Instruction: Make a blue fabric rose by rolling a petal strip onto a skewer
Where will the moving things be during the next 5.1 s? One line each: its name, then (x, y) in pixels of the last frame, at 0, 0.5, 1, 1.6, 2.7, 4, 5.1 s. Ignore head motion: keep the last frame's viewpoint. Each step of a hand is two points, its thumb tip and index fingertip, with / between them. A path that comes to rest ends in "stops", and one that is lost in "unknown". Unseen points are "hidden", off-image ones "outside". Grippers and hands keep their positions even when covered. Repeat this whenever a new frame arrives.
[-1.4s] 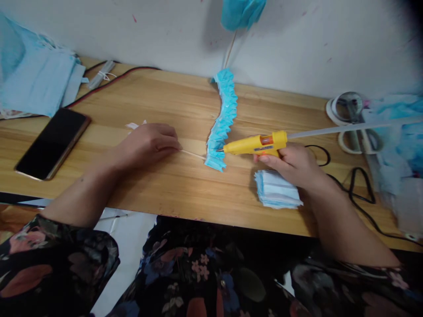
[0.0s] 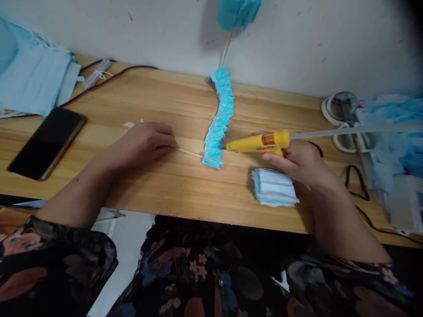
yellow hot glue gun: (264, 143) (259, 138) (255, 138) (256, 141) (292, 113) (287, 120) (287, 120)
right hand: (259, 155)/(254, 149) (251, 149)/(258, 155) (249, 149)/(252, 153) (252, 152)/(256, 154) (292, 114)/(288, 121) (235, 161)/(215, 162) (231, 159)/(209, 165)

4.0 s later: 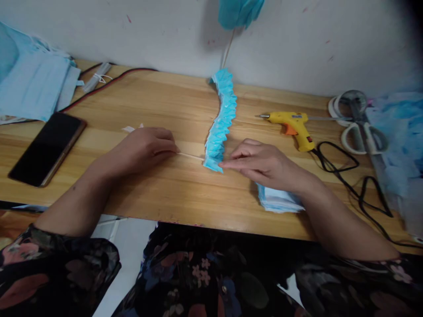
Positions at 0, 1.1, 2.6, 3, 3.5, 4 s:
right hand: (238, 166)/(216, 168) (233, 164)/(211, 170) (242, 153)/(222, 152) (239, 152)/(222, 156) (237, 154)/(221, 159) (234, 160)/(216, 165)

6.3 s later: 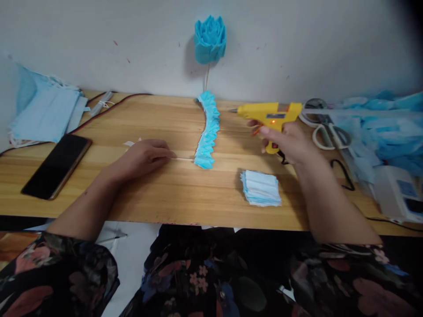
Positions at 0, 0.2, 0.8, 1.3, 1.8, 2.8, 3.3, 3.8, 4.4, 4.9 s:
yellow hot glue gun: (272, 115) (250, 134) (240, 143) (237, 145) (236, 146) (240, 140) (238, 141) (240, 142) (258, 130) (277, 118)
right hand: (253, 129)/(252, 126) (238, 147)/(239, 147) (233, 154)/(235, 162) (229, 158)/(240, 163) (228, 158)/(236, 161) (232, 149)/(237, 159) (229, 152)/(238, 160) (231, 152)/(243, 161) (246, 139)/(243, 140) (272, 119)/(274, 131)

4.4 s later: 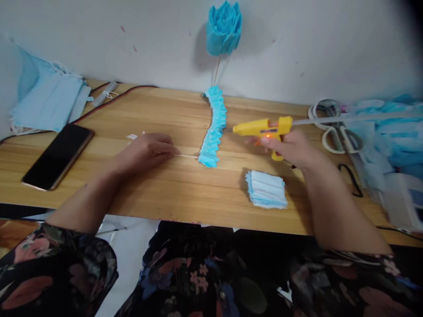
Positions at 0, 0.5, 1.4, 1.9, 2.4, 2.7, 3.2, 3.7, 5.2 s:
yellow hot glue gun: (267, 129) (286, 118) (286, 123) stops
thin wooden skewer: (186, 156) (186, 155) (185, 154) (187, 153) (187, 151) stops
left hand: (175, 152)/(177, 159) (176, 152)/(177, 158) (176, 152)/(178, 157) (175, 150)/(178, 156) (175, 150)/(181, 150) (174, 148)/(178, 152) (176, 147)/(178, 151) stops
right hand: (254, 138)/(250, 139) (282, 119)/(282, 131) (246, 141)/(239, 143) (222, 168)/(210, 157) (222, 166)/(213, 154) (227, 160)/(215, 147) (235, 143)/(227, 142) stops

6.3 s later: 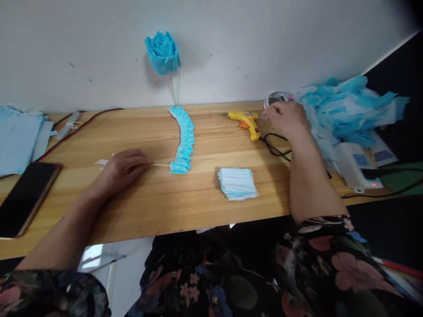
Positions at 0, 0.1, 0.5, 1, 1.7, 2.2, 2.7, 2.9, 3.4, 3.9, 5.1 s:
yellow hot glue gun: (245, 120) (245, 120) (240, 119) (271, 61) (218, 124) (207, 139) (206, 139) (207, 140) (210, 142) (209, 135) (212, 134)
right hand: (272, 106)/(266, 115) (258, 113)/(262, 126) (243, 126)/(246, 128) (261, 91)/(257, 94) (216, 143)/(215, 136) (208, 148)/(212, 154) (206, 148)/(214, 154) (207, 148)/(214, 155) (211, 151)/(217, 154) (209, 142)/(214, 149) (210, 143)/(220, 148)

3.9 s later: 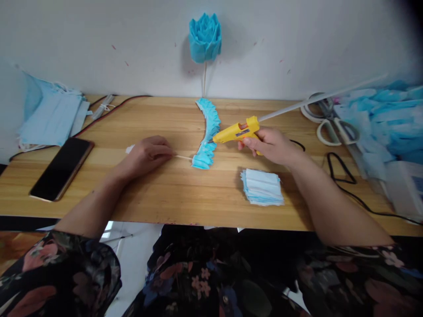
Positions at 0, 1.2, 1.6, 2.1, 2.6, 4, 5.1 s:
yellow hot glue gun: (241, 131) (243, 131) (246, 134) (245, 126) (242, 127) (283, 110) (278, 117)
right hand: (239, 139)/(240, 148) (239, 140)/(247, 147) (244, 142)/(248, 149) (241, 133)/(246, 144) (237, 135)/(246, 144) (276, 113)/(278, 124) (233, 138)/(229, 144)

